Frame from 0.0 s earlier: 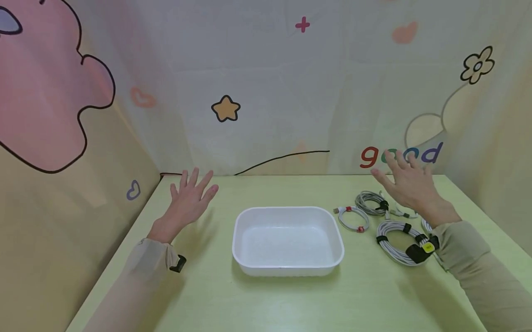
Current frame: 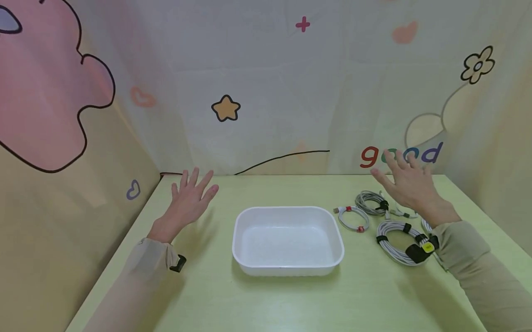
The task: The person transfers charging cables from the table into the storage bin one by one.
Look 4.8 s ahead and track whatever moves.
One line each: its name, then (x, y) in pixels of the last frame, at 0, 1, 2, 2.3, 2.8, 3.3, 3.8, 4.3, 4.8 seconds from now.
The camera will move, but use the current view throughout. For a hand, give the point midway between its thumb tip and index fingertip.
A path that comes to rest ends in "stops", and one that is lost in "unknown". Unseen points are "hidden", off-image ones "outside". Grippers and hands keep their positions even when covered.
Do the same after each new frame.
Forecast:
small white cable with red ties: (353, 219) (353, 219) (353, 219) (350, 217) (354, 212) (346, 205) (331, 206) (312, 206) (294, 214)
left hand: (221, 178) (244, 224) stops
right hand: (373, 161) (362, 178) (359, 213) (362, 210) (360, 207) (352, 201) (338, 200) (319, 200) (302, 206)

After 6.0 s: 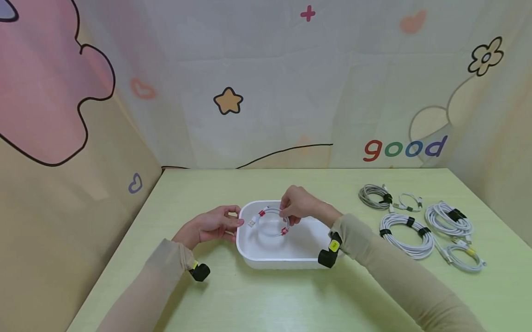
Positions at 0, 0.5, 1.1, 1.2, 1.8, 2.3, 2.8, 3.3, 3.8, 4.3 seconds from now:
small white cable with red ties: (272, 222) (268, 234) stops
grey coiled cable with black strap: (376, 196) (376, 196) (376, 196) (376, 196) (376, 196) (373, 196) (370, 195) (367, 191) (356, 188) (345, 188)
right hand: (282, 212) (288, 208) (345, 175) (356, 173) (382, 198) (380, 197) (376, 190) (371, 188) (362, 185) (351, 184)

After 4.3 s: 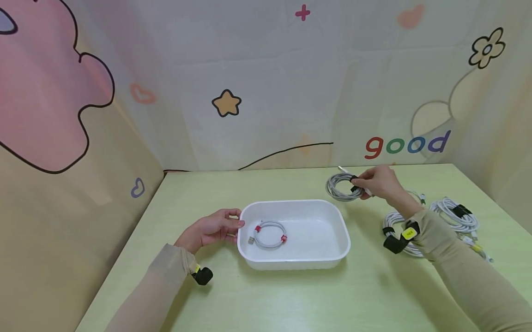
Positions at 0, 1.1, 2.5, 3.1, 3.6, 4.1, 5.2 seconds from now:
grey coiled cable with black strap: (344, 186) (315, 204) (300, 231) stops
tiny white cable with green ties: (411, 199) (411, 199) (411, 199) (411, 199) (403, 201) (399, 198) (378, 195)
right hand: (352, 182) (322, 196) (333, 190) (406, 191) (409, 197) (403, 193) (379, 188)

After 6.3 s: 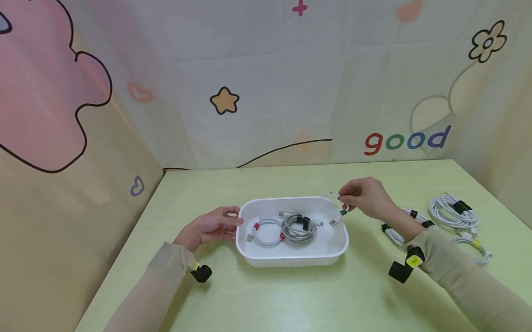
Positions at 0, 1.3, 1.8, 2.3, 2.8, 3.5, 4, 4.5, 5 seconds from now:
tiny white cable with green ties: (337, 208) (304, 230) stops
large white cable coil with three black straps: (405, 229) (405, 229) (409, 228) (400, 223) (392, 217) (380, 208) (369, 203) (352, 201) (328, 203)
right hand: (338, 196) (374, 193) (404, 210) unknown

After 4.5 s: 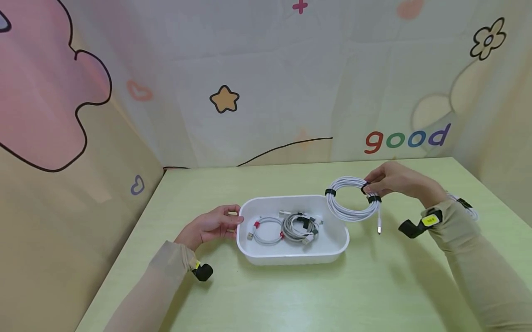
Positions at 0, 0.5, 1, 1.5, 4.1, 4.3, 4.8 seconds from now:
large white cable coil with three black straps: (352, 199) (329, 201) (305, 208) (286, 216) (268, 233) stops
right hand: (359, 188) (337, 189) (315, 193) (296, 199) unknown

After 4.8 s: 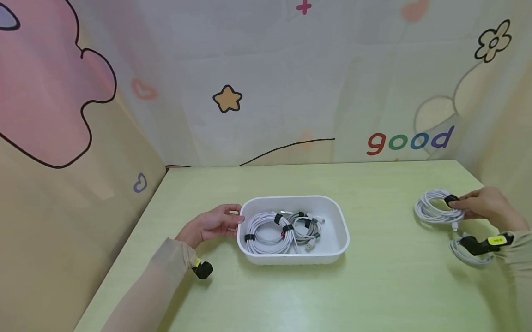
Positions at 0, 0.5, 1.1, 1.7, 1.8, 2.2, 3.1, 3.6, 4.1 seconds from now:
white cable coil with one wide black strap: hidden (430, 202) (412, 194) (389, 190) (384, 190) (370, 190) (339, 201) (323, 213) (319, 229)

